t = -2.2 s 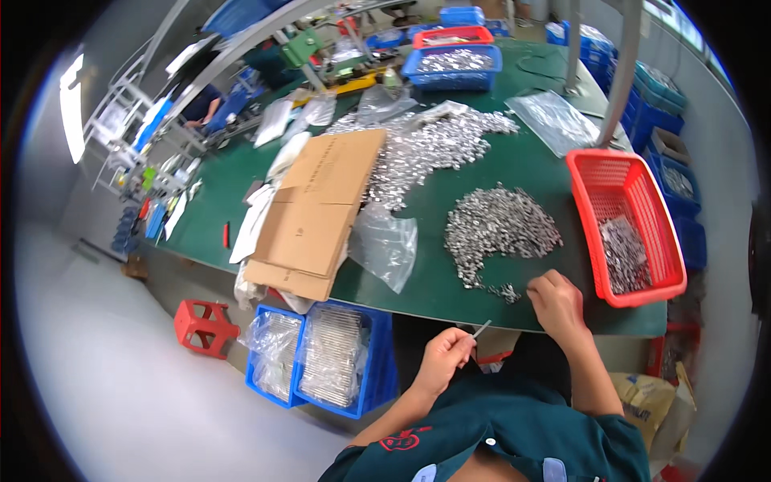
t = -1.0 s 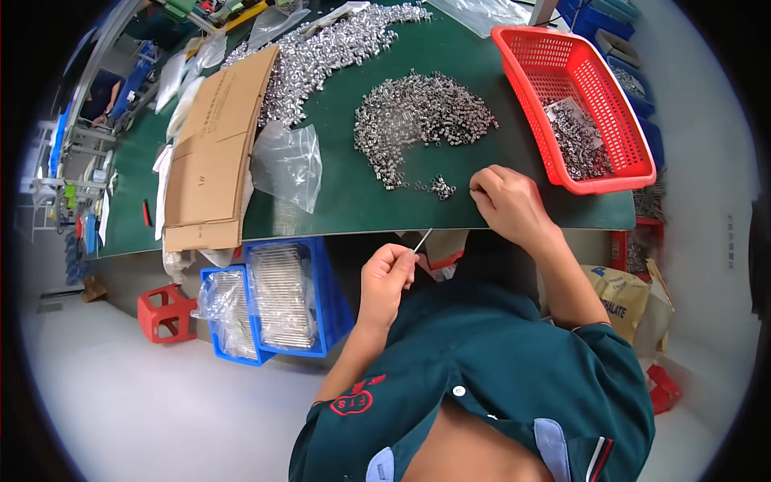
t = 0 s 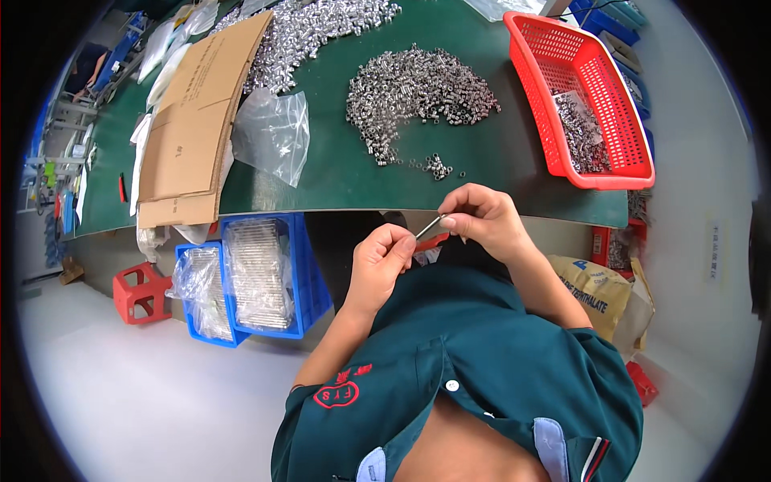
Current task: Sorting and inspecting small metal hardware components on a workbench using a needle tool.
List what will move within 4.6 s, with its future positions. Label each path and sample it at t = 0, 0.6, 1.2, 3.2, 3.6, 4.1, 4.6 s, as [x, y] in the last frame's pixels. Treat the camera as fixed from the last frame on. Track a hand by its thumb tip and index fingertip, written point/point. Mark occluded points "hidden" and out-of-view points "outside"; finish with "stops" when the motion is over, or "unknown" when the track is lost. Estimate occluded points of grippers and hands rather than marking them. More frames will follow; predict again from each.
small metal ring: hidden [463, 174] [446, 197] hidden hidden hidden hidden
right hand: [444, 218]/[444, 210] [460, 210]/[458, 196] [454, 199]/[453, 192] [472, 182]/[473, 176] [475, 176]/[478, 175] [487, 183]/[483, 184] [489, 182]/[484, 177]

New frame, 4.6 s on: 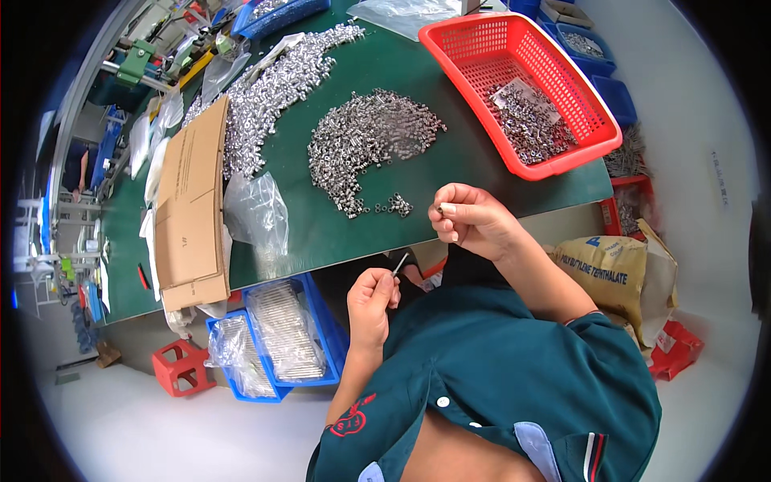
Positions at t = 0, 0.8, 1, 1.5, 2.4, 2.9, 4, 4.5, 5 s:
thin metal needle tool: [399, 265] [404, 259] [396, 261] [407, 256] [407, 256] [381, 274] [403, 262] [411, 272] [414, 271]
small metal ring: [440, 208] [450, 215] [470, 236] hidden hidden hidden hidden hidden hidden
small metal ring: hidden hidden hidden hidden hidden hidden [412, 248] [415, 266] hidden
left hand: [388, 275]/[395, 280] [393, 270]/[397, 274] [387, 270]/[391, 276] [397, 262]/[402, 271] [395, 267]/[401, 272] [369, 286]/[378, 291] [389, 271]/[396, 278] [398, 279]/[401, 284] [400, 279]/[407, 286]
right hand: [447, 205]/[442, 202] [466, 217]/[455, 208] [477, 241]/[468, 235] [553, 245]/[553, 245] [507, 267]/[502, 259] [421, 207]/[416, 197] [424, 249]/[421, 241] [426, 265]/[423, 257] [427, 267]/[412, 252]

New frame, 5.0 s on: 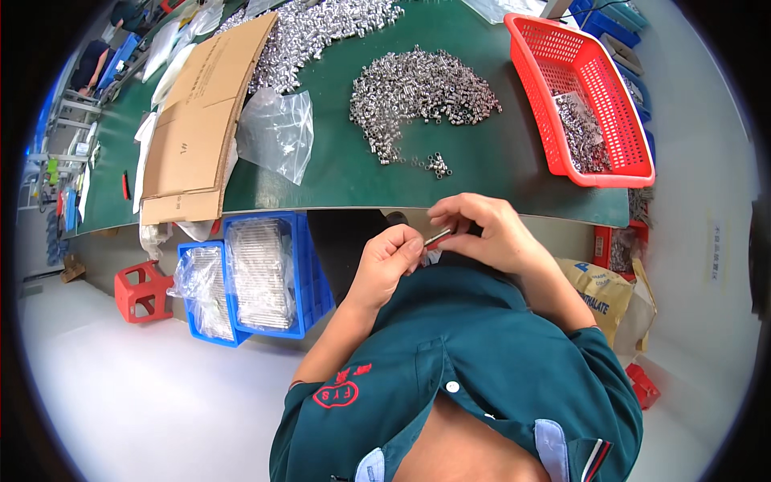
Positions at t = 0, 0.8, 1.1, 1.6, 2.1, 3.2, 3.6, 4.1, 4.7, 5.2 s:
thin metal needle tool: [435, 237] [423, 226] [424, 226] [425, 232] [418, 227] [410, 223] [410, 221] [421, 223] [425, 236] [423, 230]
small metal ring: hidden [450, 183] [436, 215] [435, 225] hidden hidden hidden hidden hidden hidden
small metal ring: hidden hidden hidden hidden hidden hidden [444, 162] [438, 209] [440, 228] [434, 223]
left hand: [418, 241]/[422, 251] [408, 232]/[410, 243] [409, 232]/[413, 241] [412, 238]/[411, 246] [403, 231]/[408, 242] [395, 232]/[402, 241] [394, 229]/[401, 238] [405, 229]/[409, 238] [409, 239]/[406, 246] [409, 235]/[410, 245]
right hand: [451, 237]/[442, 217] [458, 186]/[461, 180] [441, 218]/[440, 212] [443, 228]/[446, 221] [439, 223]/[433, 211] [459, 164]/[451, 154] [455, 162]/[457, 156] [446, 206]/[446, 209] [449, 221]/[447, 225] [439, 223]/[434, 222]

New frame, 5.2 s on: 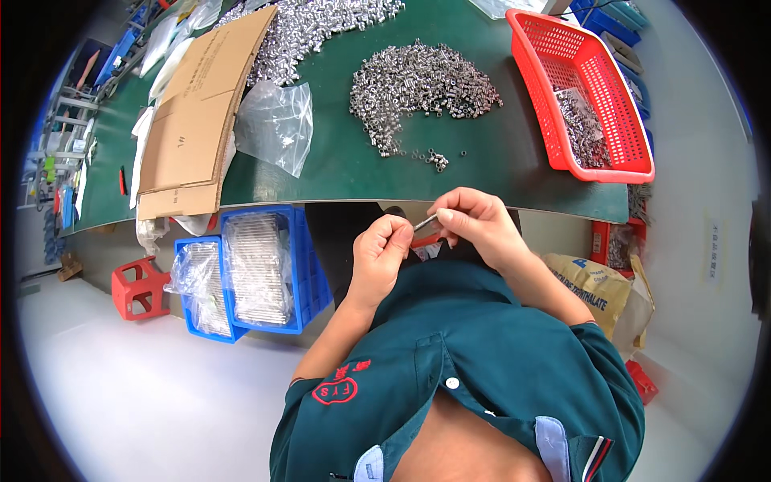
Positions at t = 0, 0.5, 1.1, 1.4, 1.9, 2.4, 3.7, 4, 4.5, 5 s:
small metal ring: [463, 153] [463, 153] [433, 205] [429, 220] hidden hidden hidden hidden hidden hidden
small metal ring: hidden hidden hidden hidden hidden [457, 158] [457, 158] [456, 165] [454, 179] [440, 215]
right hand: [440, 215]/[435, 214] [471, 163]/[471, 151] [440, 207]/[438, 200] [436, 223]/[432, 215] [457, 177]/[452, 165] [466, 176]/[469, 170] [437, 225]/[439, 214] [463, 175]/[461, 162] [459, 186]/[461, 177] [448, 218]/[450, 209]

